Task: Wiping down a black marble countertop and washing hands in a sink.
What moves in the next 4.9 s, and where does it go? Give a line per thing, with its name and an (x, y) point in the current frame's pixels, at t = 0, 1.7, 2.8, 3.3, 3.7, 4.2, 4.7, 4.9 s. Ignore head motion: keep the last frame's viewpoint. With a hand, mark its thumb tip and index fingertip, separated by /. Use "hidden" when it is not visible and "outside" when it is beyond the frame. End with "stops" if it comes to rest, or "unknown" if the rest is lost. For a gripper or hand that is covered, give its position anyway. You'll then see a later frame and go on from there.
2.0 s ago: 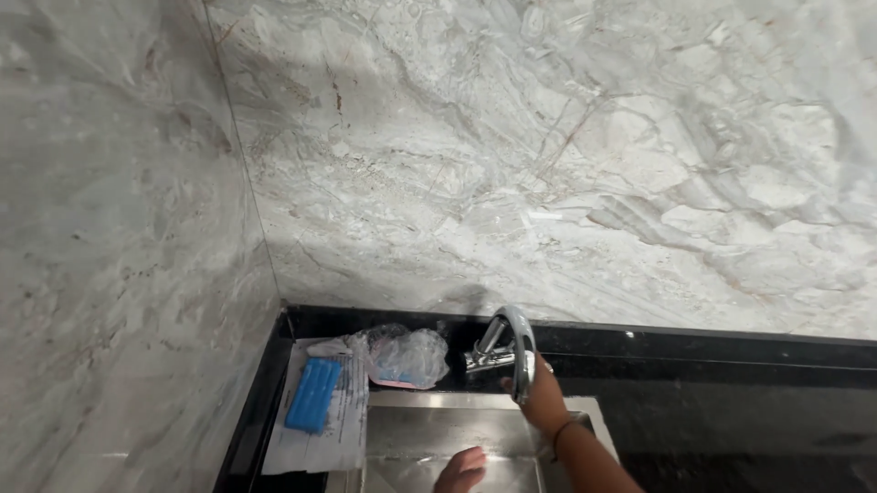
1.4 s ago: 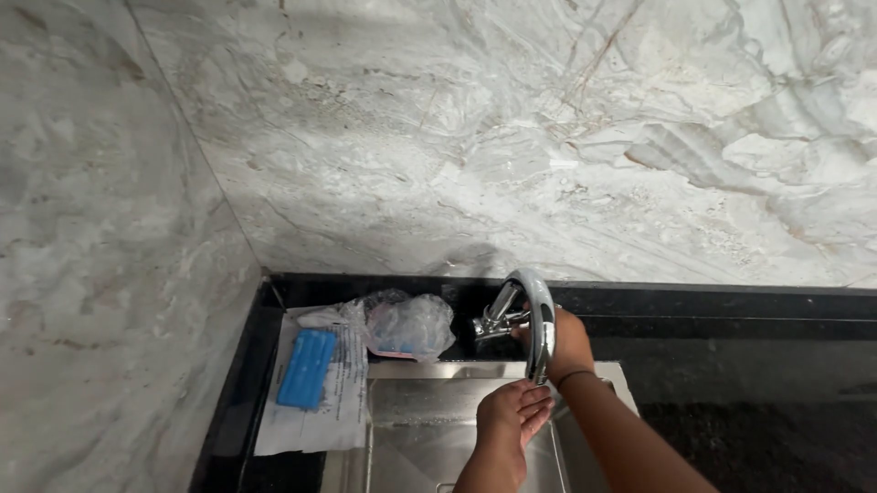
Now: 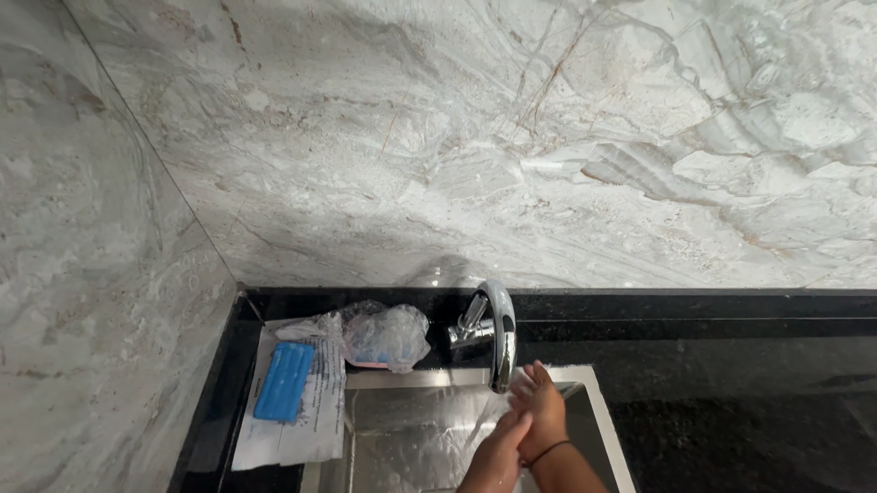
right hand: (532, 367)/(513, 369) outside (573, 471)/(589, 413) (529, 398)/(534, 357) (530, 376)/(558, 337) (478, 425)/(472, 369) (500, 356)/(530, 317) (442, 426)/(458, 369)

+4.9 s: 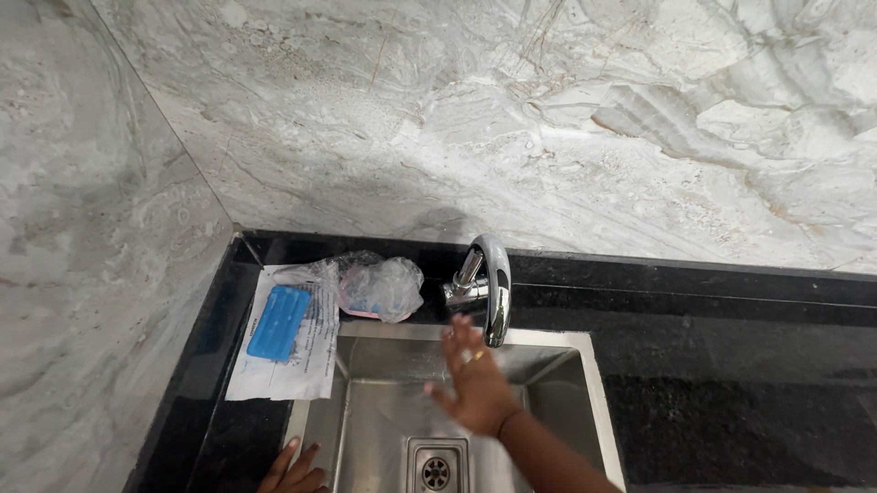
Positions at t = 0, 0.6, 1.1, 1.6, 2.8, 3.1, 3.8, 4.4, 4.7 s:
right hand: (433, 382)/(454, 329) (407, 369)/(438, 314) (403, 393)/(416, 335) (388, 390)/(388, 342) (406, 425)/(391, 387) (570, 461)/(585, 407) outside/(704, 481) outside/(693, 465) outside/(564, 455)

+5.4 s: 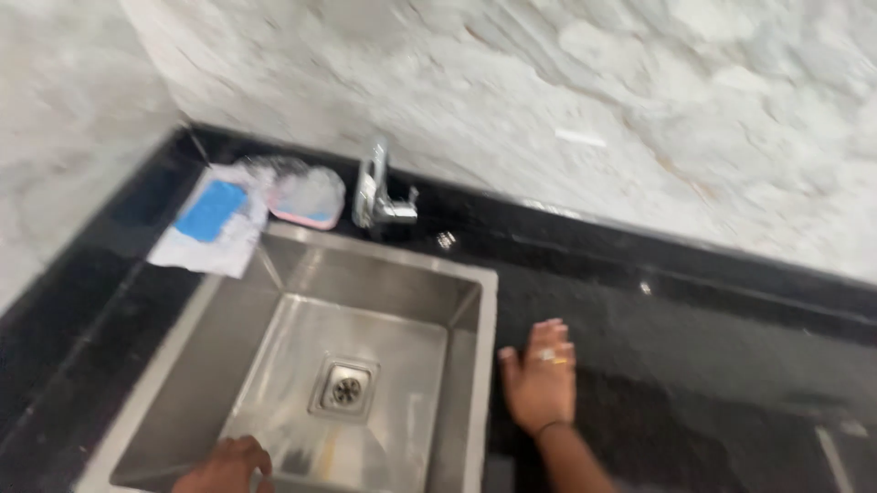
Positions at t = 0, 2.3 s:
right hand: (505, 352)/(542, 323) (388, 265)/(413, 237)

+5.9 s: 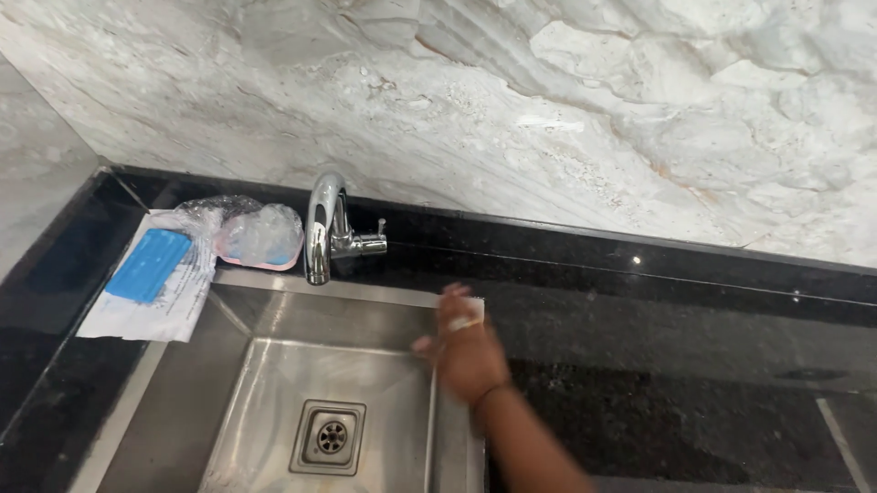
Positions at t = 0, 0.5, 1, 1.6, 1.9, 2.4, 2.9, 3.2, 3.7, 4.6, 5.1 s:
right hand: (428, 345)/(447, 298) (615, 413)/(652, 379) outside/(435, 437) outside/(614, 479) outside outside outside outside/(592, 461) (588, 487)/(600, 427) (573, 476)/(581, 420) (571, 466)/(581, 411)

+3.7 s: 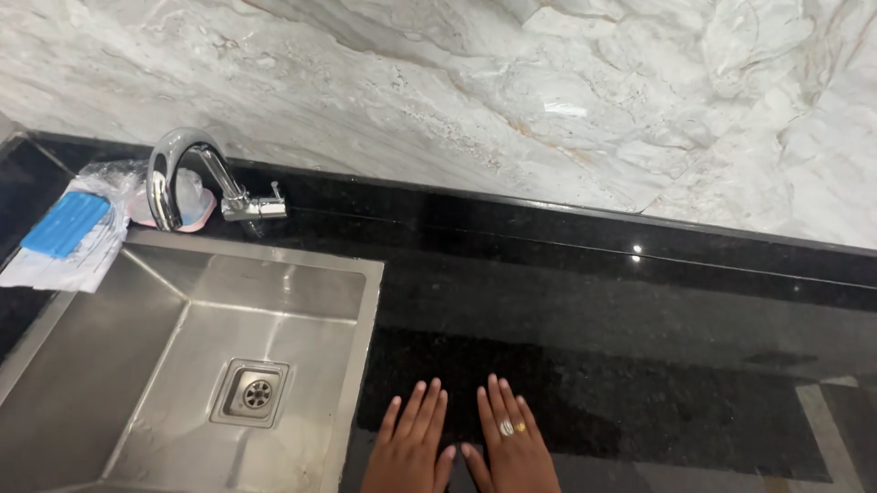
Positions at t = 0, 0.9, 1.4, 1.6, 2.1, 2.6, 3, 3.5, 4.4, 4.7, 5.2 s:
left hand: (453, 441)/(440, 390) (449, 404)/(443, 353) (443, 397)/(437, 347) (442, 427)/(435, 372) (446, 393)/(442, 345) (450, 385)/(447, 337) (446, 424)/(438, 374) (454, 377)/(451, 329) (462, 379)/(458, 332) (443, 441)/(435, 387) (449, 379)/(445, 334)
right hand: (466, 435)/(486, 382) (449, 424)/(467, 375) (449, 416)/(467, 366) (447, 440)/(470, 390) (452, 401)/(472, 353) (454, 391)/(477, 347) (456, 427)/(480, 382) (461, 378)/(483, 337) (468, 371)/(486, 333) (457, 436)/(476, 393) (460, 377)/(478, 338)

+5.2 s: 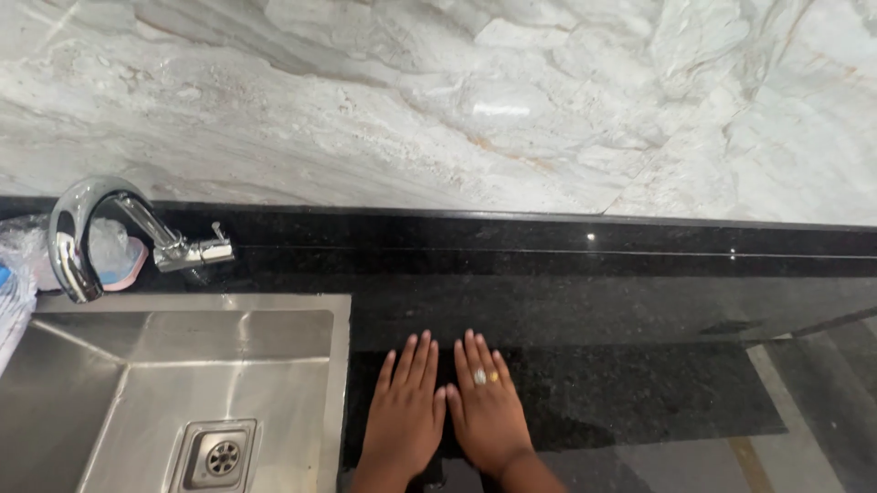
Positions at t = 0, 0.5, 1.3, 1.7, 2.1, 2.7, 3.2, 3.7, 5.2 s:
left hand: (442, 389)/(431, 343) (451, 413)/(442, 366) (448, 379)/(434, 332) (435, 426)/(429, 396) (451, 396)/(437, 344) (450, 430)/(436, 385) (435, 438)/(428, 402) (440, 390)/(429, 344) (449, 398)/(444, 355)
right hand: (452, 384)/(464, 340) (453, 407)/(464, 362) (451, 365)/(461, 323) (459, 431)/(473, 387) (454, 376)/(466, 334) (446, 383)/(461, 337) (449, 434)/(467, 385) (451, 391)/(464, 345) (453, 401)/(457, 358)

